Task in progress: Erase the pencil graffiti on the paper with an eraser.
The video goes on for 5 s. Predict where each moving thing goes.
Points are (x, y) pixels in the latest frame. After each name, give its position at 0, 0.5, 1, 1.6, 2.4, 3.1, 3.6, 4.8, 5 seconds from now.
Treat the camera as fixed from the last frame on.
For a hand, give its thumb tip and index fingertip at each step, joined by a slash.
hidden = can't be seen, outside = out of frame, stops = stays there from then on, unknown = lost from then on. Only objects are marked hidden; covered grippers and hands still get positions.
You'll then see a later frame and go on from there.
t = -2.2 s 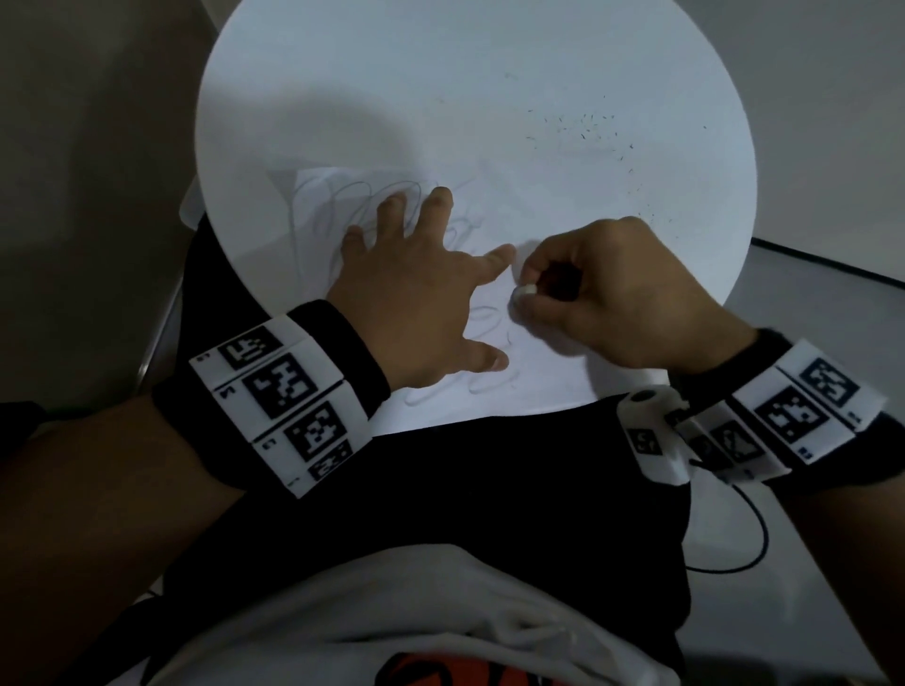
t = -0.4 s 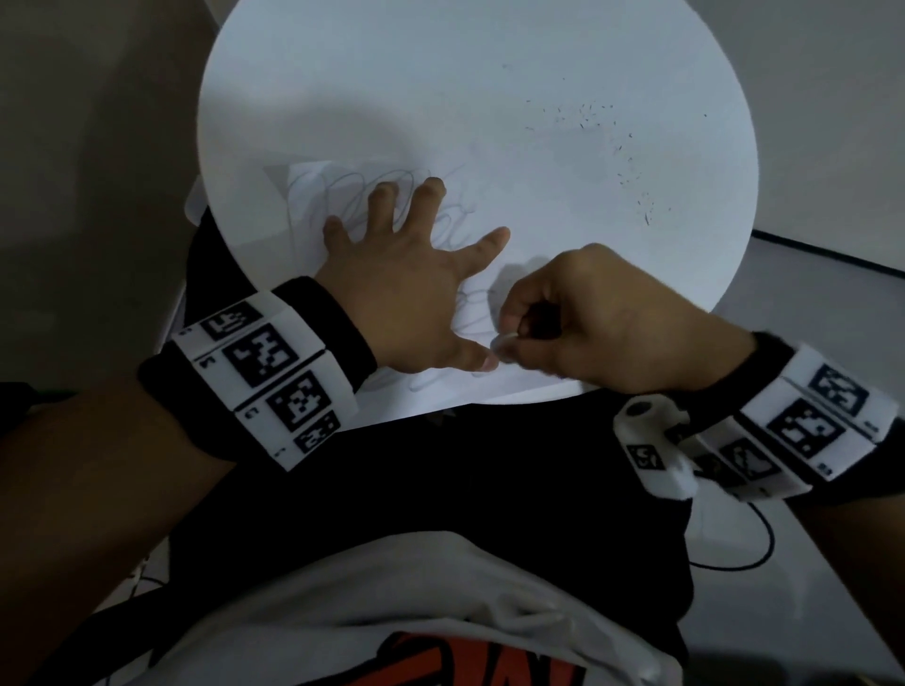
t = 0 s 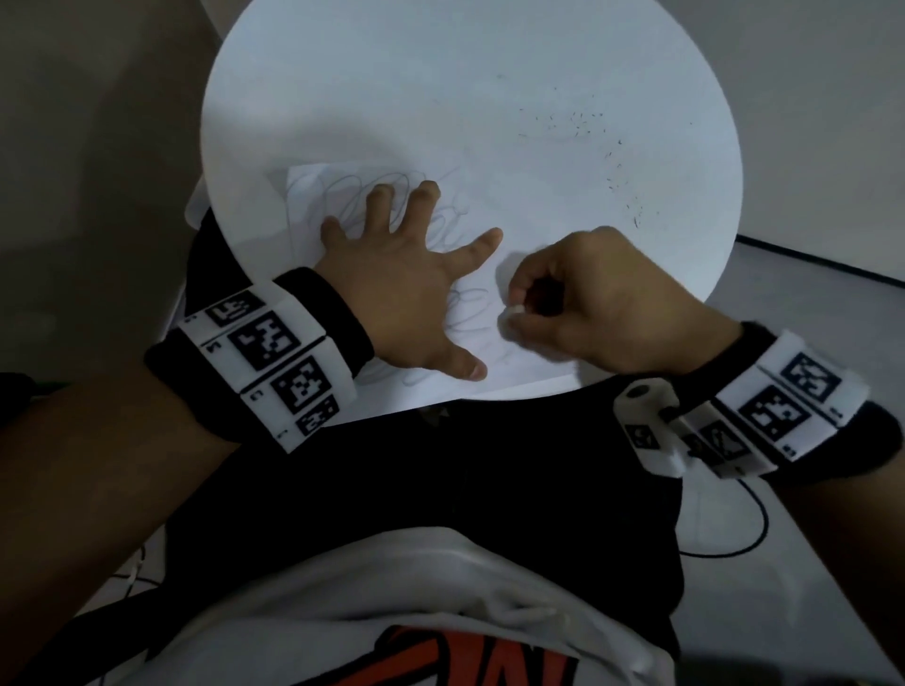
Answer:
small white eraser: (512, 311) (513, 330) (544, 298) (505, 251) (514, 298) (667, 142) (611, 159) (491, 321) (486, 332)
white paper with pencil scribbles: (455, 283) (452, 280) (454, 278) (453, 266) (465, 262) (481, 281) (467, 291) (447, 251) (445, 251)
left hand: (491, 371)/(497, 226) (489, 368)/(492, 221) (485, 365)/(488, 222) (447, 370)/(456, 188) (441, 382)/(460, 195) (432, 387)/(459, 199) (432, 388)/(456, 209) (469, 357)/(479, 221) (466, 358)/(479, 222)
right hand: (502, 323)/(516, 321) (504, 343)/(518, 339) (542, 308)/(551, 303) (510, 244)/(486, 269) (515, 279)/(494, 304) (662, 137)/(657, 158) (619, 148)/(604, 171) (500, 315)/(513, 326) (494, 328)/(508, 336)

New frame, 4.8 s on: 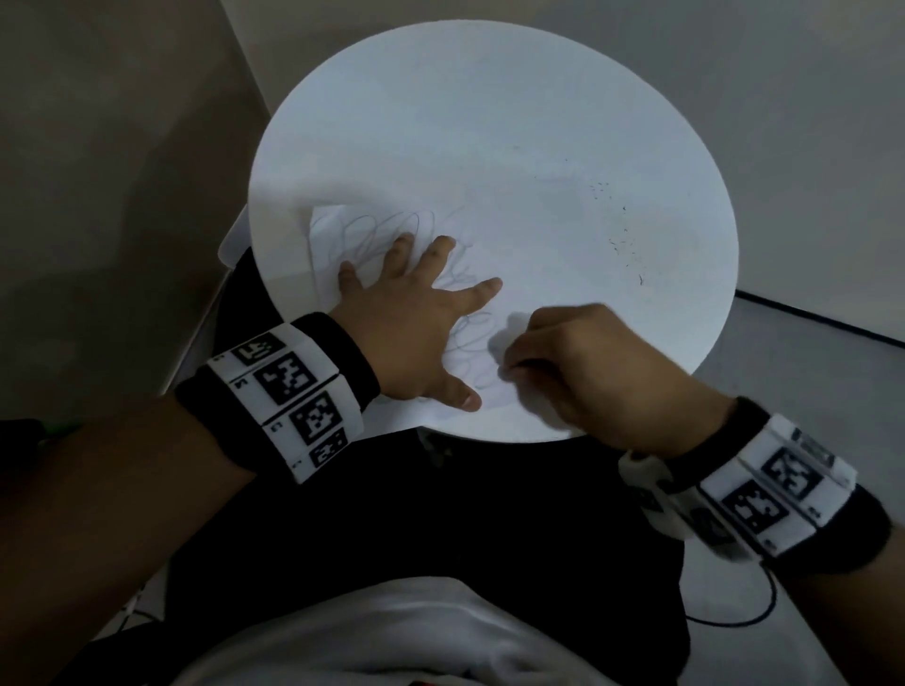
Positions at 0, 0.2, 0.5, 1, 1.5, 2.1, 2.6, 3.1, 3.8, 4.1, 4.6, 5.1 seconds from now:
small white eraser: (506, 371) (502, 380) hidden hidden hidden hidden (548, 268) (533, 322) (503, 369) (500, 364) (490, 370) (510, 337)
left hand: (484, 404)/(497, 275) (481, 405)/(497, 277) (481, 409)/(500, 278) (480, 405)/(493, 268) (482, 402)/(491, 266) (482, 403)/(492, 268) (479, 406)/(487, 263) (477, 395)/(502, 282) (481, 406)/(523, 309) (479, 406)/(519, 308) (478, 406)/(523, 308) (477, 406)/(523, 278)
right hand: (516, 366)/(527, 376) (510, 378)/(522, 385) (533, 348)/(536, 358) (529, 313)/(563, 320) (548, 247)/(562, 263) (552, 245)/(565, 258) (554, 272)/(549, 285) (538, 319)/(546, 338) (501, 371)/(531, 378) (498, 365)/(527, 374) (489, 370)/(519, 381) (509, 337)/(539, 355)

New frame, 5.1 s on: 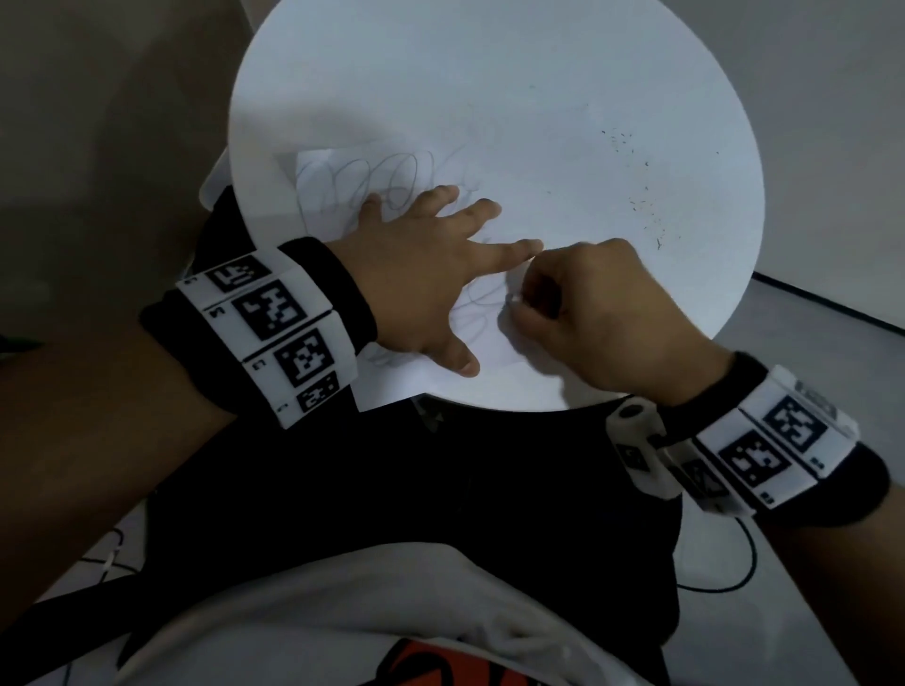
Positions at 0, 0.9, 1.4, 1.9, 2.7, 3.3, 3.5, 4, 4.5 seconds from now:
small white eraser: (516, 300) (528, 298) (516, 303) (493, 335) (540, 284) (531, 284) (504, 313) (527, 284) (525, 279)
white paper with pencil scribbles: (467, 262) (472, 276) (475, 282) (474, 285) (477, 289) (479, 298) (481, 301) (482, 305) (487, 313)
left hand: (475, 373)/(533, 235) (470, 391)/(499, 222) (473, 400)/(505, 233) (472, 406)/(510, 238) (490, 366)/(520, 239) (492, 379)/(523, 247) (491, 381)/(520, 242) (489, 387)/(494, 225) (494, 398)/(500, 236)
right hand: (514, 300)/(546, 320) (521, 297)/(545, 315) (511, 303)/(542, 323) (487, 334)/(522, 348) (536, 284)/(563, 301) (523, 285)/(553, 303) (501, 315)/(536, 332) (525, 283)/(551, 301) (523, 278)/(551, 300)

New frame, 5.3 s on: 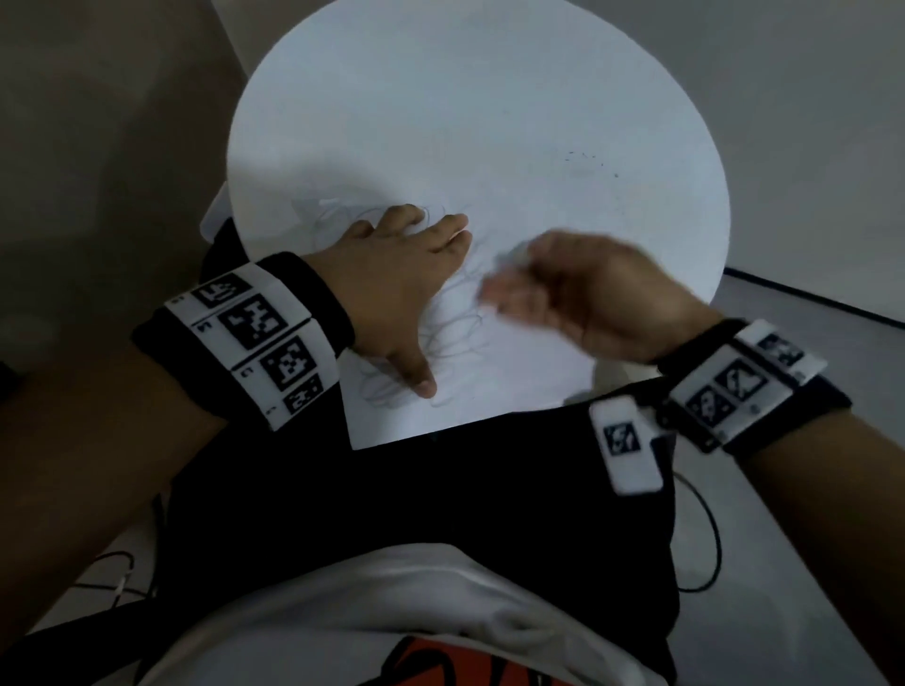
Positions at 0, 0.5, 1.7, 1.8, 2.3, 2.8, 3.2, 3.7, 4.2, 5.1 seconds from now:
small white eraser: (520, 255) (574, 186) (623, 159) (645, 152) (574, 244) (647, 179) (621, 178) (522, 286) (511, 293) hidden
white paper with pencil scribbles: (470, 308) (475, 303) (497, 322) (487, 320) (461, 317) (459, 312) (453, 297) (487, 324) (496, 359) (496, 363)
left hand: (434, 397)/(463, 232) (430, 391)/(454, 225) (446, 364)/(472, 265) (437, 371)/(461, 272) (422, 368)/(433, 280) (420, 368)/(430, 277) (416, 348)/(413, 259) (460, 370)/(461, 266) (485, 361)/(480, 277) (492, 361)/(473, 265)
right hand: (528, 261)/(516, 262) (570, 207)/(567, 206) (616, 176)/(611, 176) (641, 159)/(637, 165) (577, 239)/(560, 254) (644, 193)/(629, 198) (619, 194)/(611, 196) (524, 286)/(541, 299) (517, 290)/(538, 312) (509, 293)/(526, 310)

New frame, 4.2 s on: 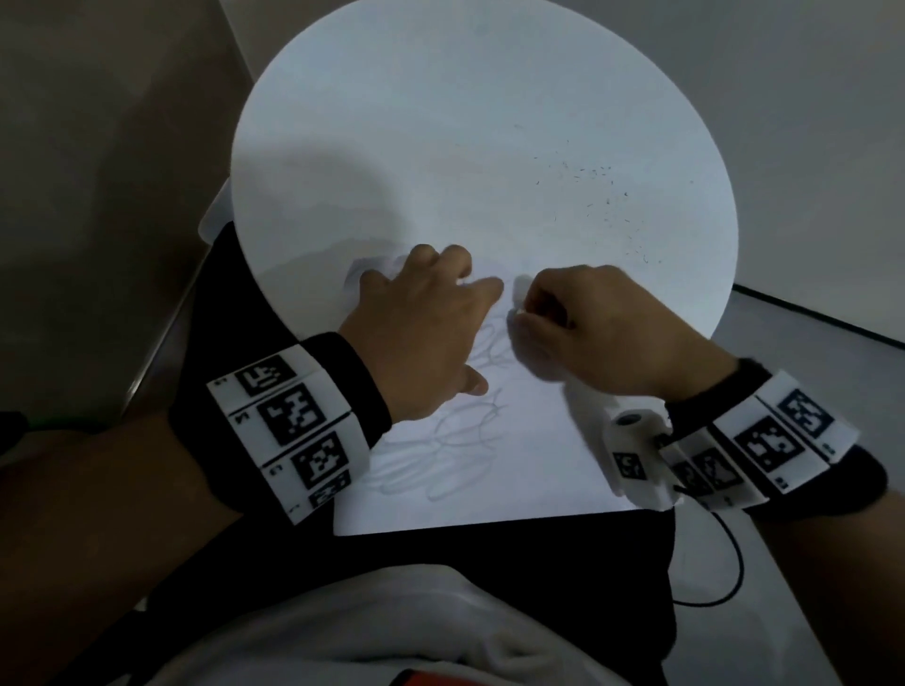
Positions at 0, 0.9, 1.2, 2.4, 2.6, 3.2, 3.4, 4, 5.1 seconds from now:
white paper with pencil scribbles: (501, 379) (501, 383) (505, 385) (508, 394) (510, 395) (513, 393) (510, 396) (508, 394) (507, 382)
left hand: (490, 382)/(487, 295) (497, 381)/(480, 282) (500, 384)/(483, 285) (501, 399)/(478, 296) (502, 401)/(478, 297) (501, 398)/(485, 282) (500, 402)/(500, 283) (503, 399)/(508, 272) (499, 388)/(492, 262)
right hand: (525, 310)/(546, 333) (517, 314)/(533, 331) (525, 296)/(541, 316) (528, 277)/(545, 299) (513, 288)/(531, 306) (527, 298)/(544, 316) (569, 269)/(582, 286) (533, 298)/(555, 323) (528, 317)/(549, 342)

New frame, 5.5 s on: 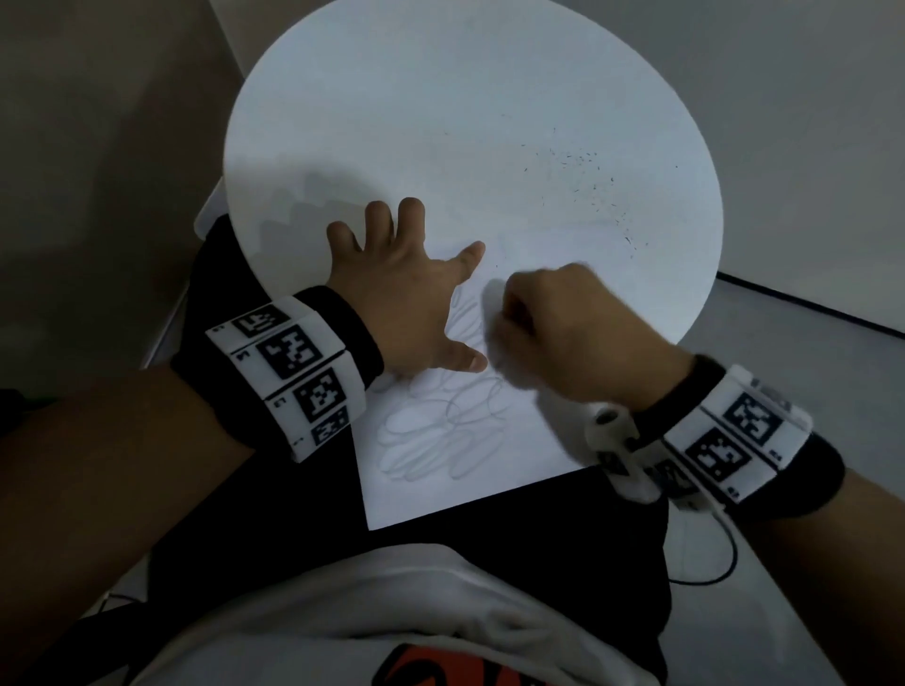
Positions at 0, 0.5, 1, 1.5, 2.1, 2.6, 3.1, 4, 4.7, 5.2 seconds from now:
small white eraser: hidden hidden hidden (570, 178) (536, 262) (503, 305) hidden hidden (528, 265) (497, 286)
white paper with pencil scribbles: (498, 356) (497, 349) (500, 349) (497, 345) (499, 349) (494, 323) (495, 319) stops
left hand: (486, 361)/(476, 241) (486, 352)/(470, 234) (483, 349)/(468, 230) (452, 393)/(457, 215) (455, 389)/(457, 226) (470, 379)/(475, 258) (472, 376)/(475, 256) (474, 369)/(472, 250) (466, 376)/(468, 247) (461, 385)/(478, 249)
right hand: (505, 318)/(523, 338) (515, 305)/(532, 326) (545, 280)/(565, 299) (567, 193)/(562, 193) (539, 263)/(519, 282) (508, 303)/(532, 324) (498, 320)/(518, 331) (500, 331)/(522, 343) (534, 266)/(541, 293) (509, 284)/(495, 297)

